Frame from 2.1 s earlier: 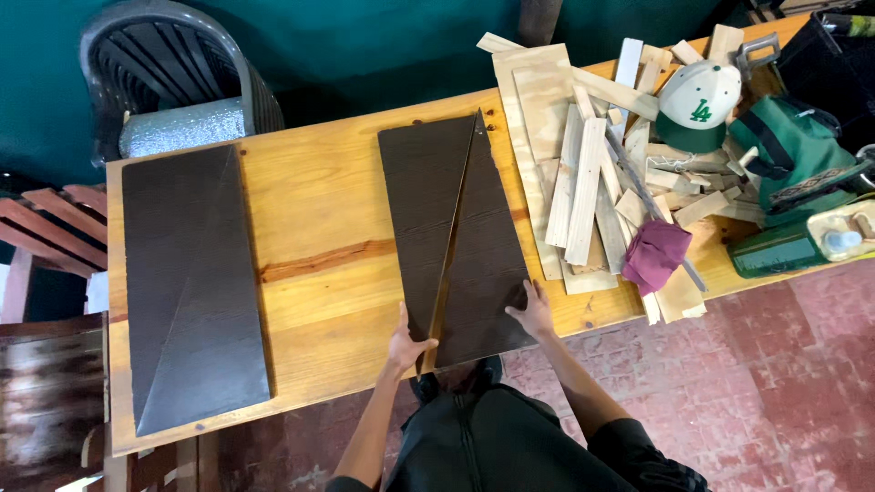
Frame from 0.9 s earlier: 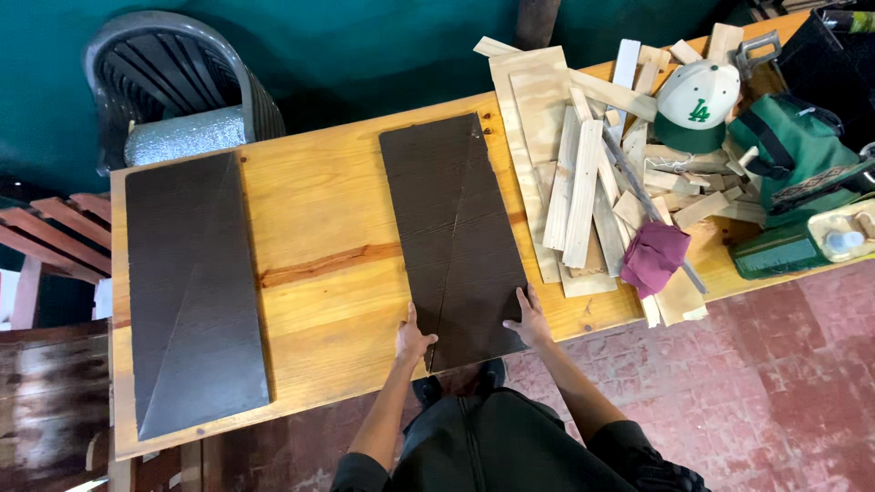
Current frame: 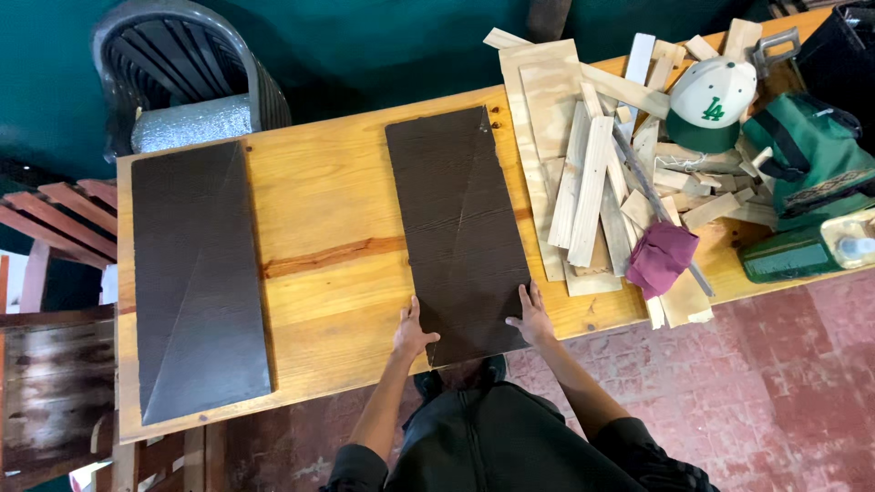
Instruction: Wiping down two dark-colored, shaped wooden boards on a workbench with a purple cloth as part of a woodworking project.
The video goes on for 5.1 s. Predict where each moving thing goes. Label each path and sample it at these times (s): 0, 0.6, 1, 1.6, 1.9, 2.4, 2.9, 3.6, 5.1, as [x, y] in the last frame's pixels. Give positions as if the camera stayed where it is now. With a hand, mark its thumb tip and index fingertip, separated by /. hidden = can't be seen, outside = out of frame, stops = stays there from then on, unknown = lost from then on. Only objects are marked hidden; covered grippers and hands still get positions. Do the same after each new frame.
purple cloth: [660, 258] [660, 258] [660, 258] [660, 258] [660, 258] [660, 258] [660, 258] [652, 254] [714, 259]
left hand: [441, 340]/[416, 297] [461, 290]/[416, 248] [454, 298]/[411, 255] [496, 314]/[471, 261] [552, 328]/[537, 271] [676, 317]/[645, 258] [698, 295]/[659, 236] [679, 287]/[645, 240] [698, 302]/[712, 258]
right hand: [506, 321]/[520, 286] [479, 266]/[515, 225] [477, 274]/[515, 234] [525, 300]/[571, 275] [585, 324]/[639, 310] [692, 309]/[740, 293] [705, 287]/[741, 275] [655, 255]/[666, 268] [722, 264]/[705, 253]

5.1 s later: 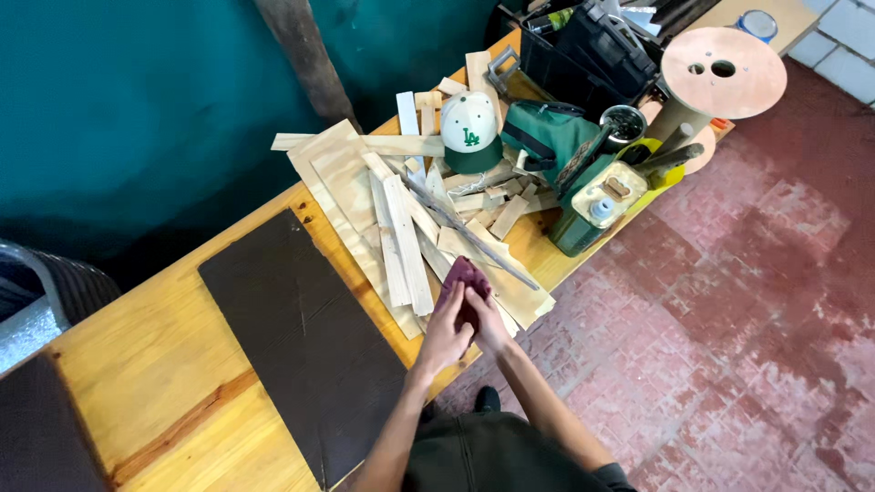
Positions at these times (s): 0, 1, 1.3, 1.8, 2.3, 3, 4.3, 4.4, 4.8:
purple cloth: [465, 287] [422, 325] [369, 365] [302, 429] [326, 459] [332, 450] [345, 433] [343, 438] [343, 460]
left hand: [471, 329]/[466, 285] [364, 378]/[310, 365] [303, 425]/[245, 419] [342, 489]/[318, 472] [336, 488]/outside stops
right hand: [470, 289]/[471, 277] [442, 291]/[424, 293] [387, 326]/[371, 328] [297, 409]/[309, 391] [329, 484]/[296, 487] [338, 465]/[297, 469] [345, 452]/[313, 449] [334, 459]/[308, 455] [348, 480]/[319, 489]

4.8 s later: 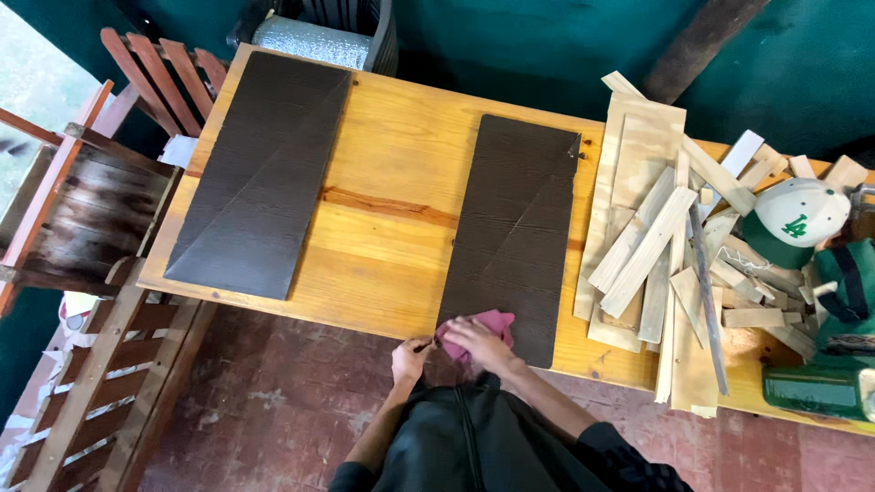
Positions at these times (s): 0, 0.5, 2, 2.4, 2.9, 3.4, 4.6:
purple cloth: [477, 335] [467, 333] [478, 319] [472, 327] [477, 318] [495, 297] [514, 302]
left hand: [437, 344]/[431, 339] [435, 342]/[430, 337] [441, 343]/[435, 333] [439, 342]/[433, 334] [440, 343]/[434, 332] [441, 344]/[437, 331] [446, 315]/[441, 297]
right hand: [458, 349]/[441, 333] [451, 346]/[430, 327] [484, 325]/[463, 305] [461, 342]/[434, 322] [461, 324]/[443, 296] [479, 298]/[473, 270] [504, 316]/[485, 287]

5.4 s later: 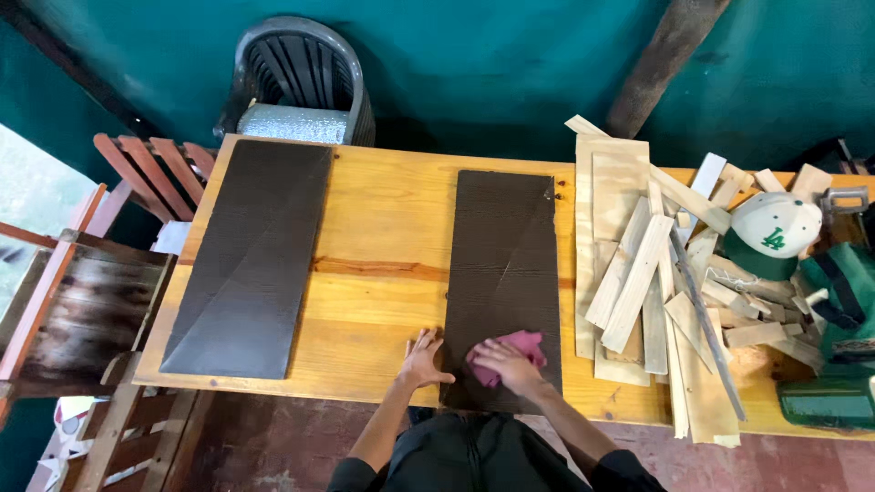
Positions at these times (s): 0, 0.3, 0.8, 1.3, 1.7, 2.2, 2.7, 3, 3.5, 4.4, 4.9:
purple cloth: [506, 357] [490, 337] [508, 344] [488, 354] [493, 325] [496, 331] [476, 333] [517, 321] [481, 332] [478, 339] [497, 316]
left hand: [457, 383]/[442, 339] [455, 382]/[446, 338] [440, 371]/[442, 347] [433, 362]/[434, 362] [442, 366]/[444, 355] [445, 369]/[446, 370] [439, 359]/[440, 346] [449, 363]/[444, 339] [449, 371]/[442, 332] stops
right hand: [498, 369]/[471, 357] [477, 337]/[461, 316] [491, 352]/[474, 334] [482, 376]/[457, 358] [478, 328]/[465, 309] [497, 349]/[465, 335] [467, 348]/[440, 332] [505, 331]/[485, 308] [465, 346]/[446, 322] [468, 360]/[445, 330] [479, 328]/[467, 300]

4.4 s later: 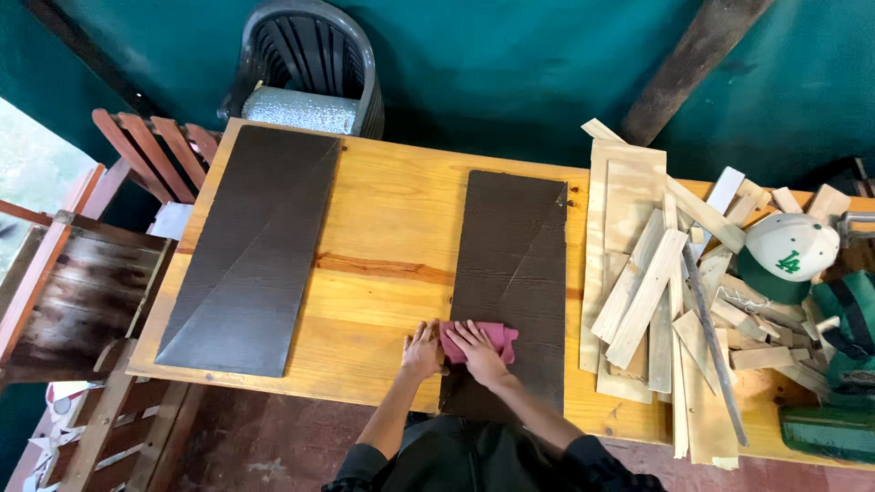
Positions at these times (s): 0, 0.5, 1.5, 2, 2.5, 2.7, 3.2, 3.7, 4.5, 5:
purple cloth: [480, 342] [501, 319] [472, 329] [519, 314] [479, 324] [494, 336] [502, 313] [495, 334] [482, 336] [487, 311]
right hand: [469, 362]/[446, 330] [482, 330]/[471, 301] [457, 336]/[438, 317] [505, 317]/[492, 290] [467, 338]/[445, 315] [489, 355]/[460, 336] [483, 311]/[482, 282] [495, 356]/[462, 340] [476, 359]/[449, 337] [468, 309]/[466, 285]

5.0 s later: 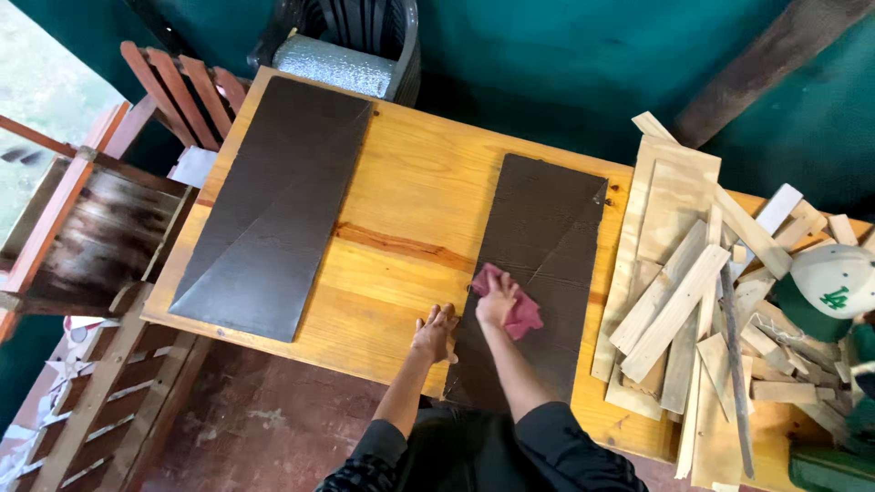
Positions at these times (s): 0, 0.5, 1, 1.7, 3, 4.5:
purple cloth: [507, 301] [515, 319] [503, 294] [536, 298] [496, 290] [535, 311]
left hand: [456, 362]/[458, 319] [458, 360]/[458, 318] [458, 361]/[459, 318] [462, 338]/[461, 289] [461, 327]/[463, 284] [464, 327]/[467, 281]
right hand: [488, 295]/[489, 271] [513, 347]/[483, 320] [483, 299]/[474, 271] [518, 303]/[511, 274] [477, 298]/[464, 269] [522, 330]/[502, 300]

